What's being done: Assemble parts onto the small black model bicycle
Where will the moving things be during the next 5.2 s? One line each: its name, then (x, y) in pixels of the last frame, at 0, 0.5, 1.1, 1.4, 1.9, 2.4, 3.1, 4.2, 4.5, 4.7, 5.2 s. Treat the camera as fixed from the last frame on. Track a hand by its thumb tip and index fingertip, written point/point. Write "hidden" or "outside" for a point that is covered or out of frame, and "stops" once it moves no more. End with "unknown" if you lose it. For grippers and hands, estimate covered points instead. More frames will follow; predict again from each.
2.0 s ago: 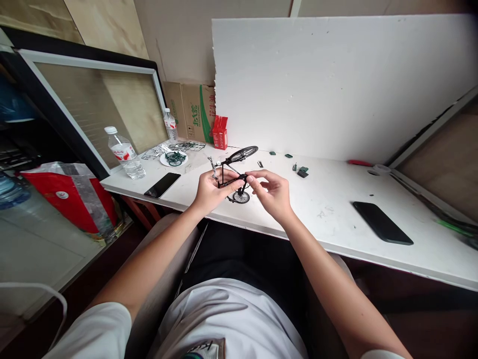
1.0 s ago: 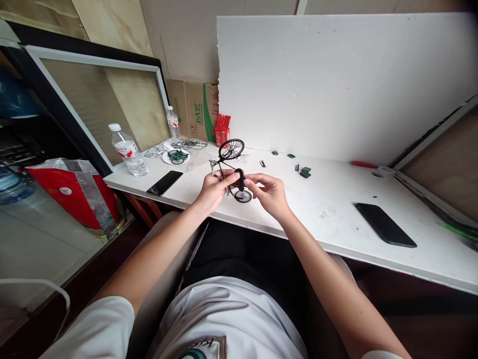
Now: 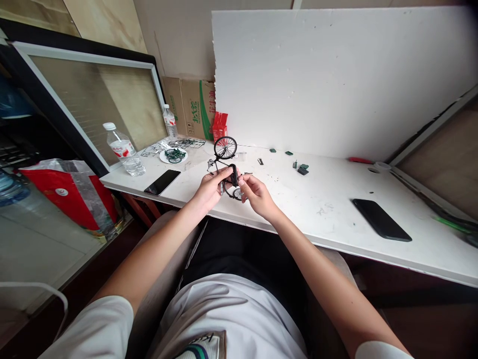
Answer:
small black model bicycle: (226, 169) (228, 169) (218, 169) (213, 169) (216, 171) (227, 176) (229, 180) (216, 177) stops
left hand: (233, 168)/(233, 169) (235, 170)/(233, 170) (229, 175)/(223, 171) (221, 175)/(215, 170) (225, 178)/(220, 174) (235, 184)/(229, 178) (237, 182)/(232, 183) (223, 176)/(221, 180) stops
right hand: (240, 181)/(236, 185) (241, 181)/(238, 188) (248, 179)/(247, 183) (260, 179)/(256, 179) (250, 177)/(250, 178) (237, 182)/(237, 185) (236, 187)/(237, 189) (239, 170)/(239, 173) (239, 170)/(239, 173) (238, 169)/(238, 172) (225, 170)/(225, 172)

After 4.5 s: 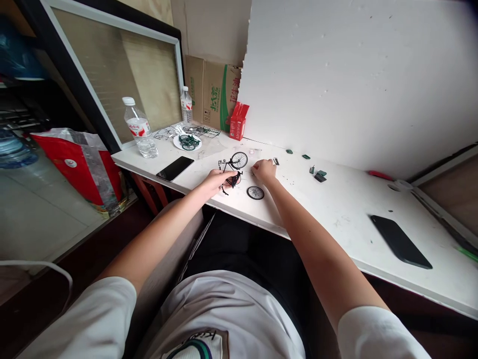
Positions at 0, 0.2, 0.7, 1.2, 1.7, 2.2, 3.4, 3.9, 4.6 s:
small black model bicycle: (233, 172) (233, 172) (233, 172) (246, 181) (247, 184) stops
small thin black screwdriver: hidden hidden hidden hidden hidden hidden (275, 175) (265, 177) (264, 180)
left hand: (241, 172)/(238, 175) (242, 172)/(239, 176) (243, 171)/(239, 175) (253, 181)/(252, 185) (253, 185)/(253, 189) (255, 186)/(254, 191) stops
right hand: (255, 168)/(254, 171) (254, 167)/(253, 170) (246, 166)/(245, 168) (254, 181)/(252, 181) (255, 185)/(254, 186) (255, 186)/(254, 188) (276, 175)/(279, 177) (270, 173)/(268, 177) (266, 177)/(264, 179)

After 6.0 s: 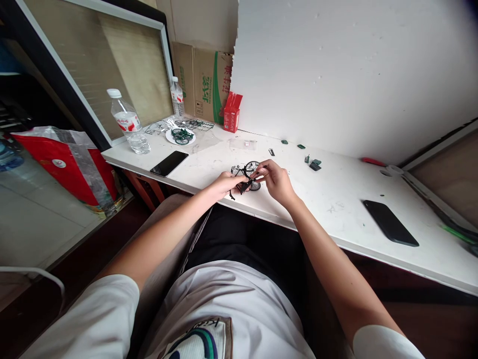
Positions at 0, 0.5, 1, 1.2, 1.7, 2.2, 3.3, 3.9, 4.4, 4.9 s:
small thin black screwdriver: (258, 172) (258, 171) (257, 171) (257, 172) (256, 172) (254, 170) (253, 169) (252, 171) (253, 172) (275, 183)
left hand: (251, 179)/(249, 183) (251, 180)/(249, 183) (252, 180)/(249, 184) (252, 180)/(249, 183) (252, 180)/(249, 183) (251, 180)/(249, 184) (252, 180)/(250, 184) (252, 180)/(249, 184) (252, 181)/(250, 184) (251, 173)/(248, 174)
right hand: (261, 169)/(257, 171) (261, 168)/(258, 171) (261, 169)/(257, 170) (260, 169)/(257, 171) (257, 171)/(255, 172) (257, 170)/(252, 166) (254, 171)/(250, 163) (253, 172)/(251, 165) (251, 173)/(252, 170) (268, 170)/(270, 171)

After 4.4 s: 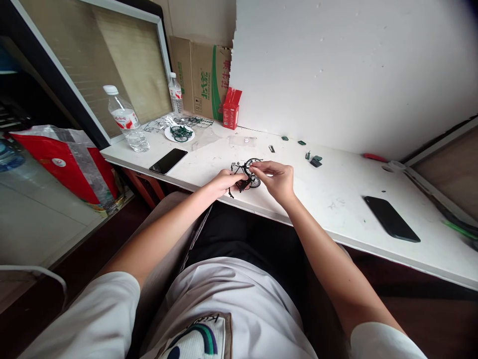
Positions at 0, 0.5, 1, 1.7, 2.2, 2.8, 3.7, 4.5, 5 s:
small black model bicycle: (243, 175) (243, 168) (243, 160) (251, 158) (247, 159) (247, 160) (218, 148) (241, 156) (248, 161)
small thin black screwdriver: (252, 169) (275, 180) hidden hidden hidden (281, 184) stops
left hand: (252, 178)/(249, 181) (250, 170)/(247, 171) (248, 166)/(244, 164) (260, 171)/(254, 160) (244, 161)/(247, 163) (247, 164)/(247, 164) (220, 150)/(218, 148) (244, 163)/(241, 160) (248, 169)/(245, 164)
right hand: (251, 169)/(251, 167) (268, 167)/(270, 168) (250, 171)/(251, 172) (252, 170)/(253, 171) (250, 172)/(250, 167) (245, 176)/(247, 172) (252, 158)/(249, 157) (262, 153)/(257, 156) (253, 166)/(249, 169)

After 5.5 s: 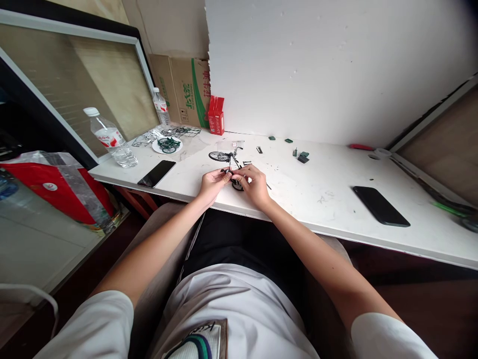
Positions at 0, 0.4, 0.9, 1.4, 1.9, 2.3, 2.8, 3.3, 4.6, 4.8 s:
small black model bicycle: (231, 166) (232, 167) (214, 160) (195, 154) (192, 156) (198, 157) (198, 158) (197, 152) (191, 150) (193, 152)
left hand: (232, 173)/(231, 169) (232, 172)/(231, 170) (214, 161)/(213, 161) (193, 155)/(193, 155) (196, 159)/(196, 159) (197, 161)/(195, 161) (197, 162)/(195, 161) (193, 153)/(192, 150) stops
right hand: (233, 175)/(231, 174) (234, 175)/(230, 173) (255, 155)/(250, 157) (243, 162)/(239, 164) (261, 157)/(261, 162) (263, 162)/(261, 161) (265, 155)/(262, 155) (302, 142)/(299, 144) (298, 158)/(293, 156) (255, 166)/(254, 157)

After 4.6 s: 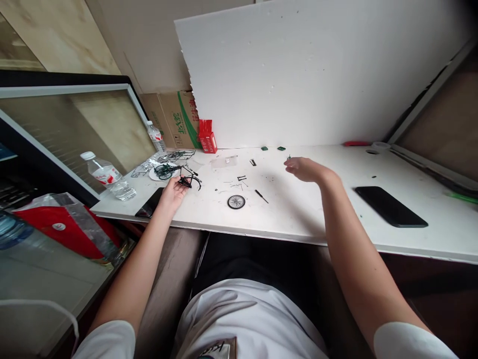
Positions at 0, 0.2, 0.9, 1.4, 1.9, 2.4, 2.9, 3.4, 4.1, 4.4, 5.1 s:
small black model bicycle: (183, 176) (185, 177) (186, 179) (187, 179) (200, 176) (192, 176) (202, 177) (213, 178) (211, 178) (204, 178) (184, 177)
left hand: (180, 178)/(181, 176) (183, 180)/(183, 178) (185, 181)/(186, 179) (186, 181)/(186, 179) (198, 178)/(198, 177) (189, 176)/(189, 176) (200, 178)/(199, 176) (211, 181)/(212, 179) (207, 183)/(209, 179) (200, 180)/(202, 177) (181, 180)/(181, 177)
right hand: (289, 168)/(284, 166) (247, 182)/(245, 173) (256, 183)/(245, 166) (249, 187)/(245, 189) (246, 186)/(246, 192) (249, 181)/(249, 185) (244, 169)/(248, 174) (240, 172)/(242, 177) (252, 189)/(249, 191) (250, 190)/(249, 192) (247, 191)/(241, 189)

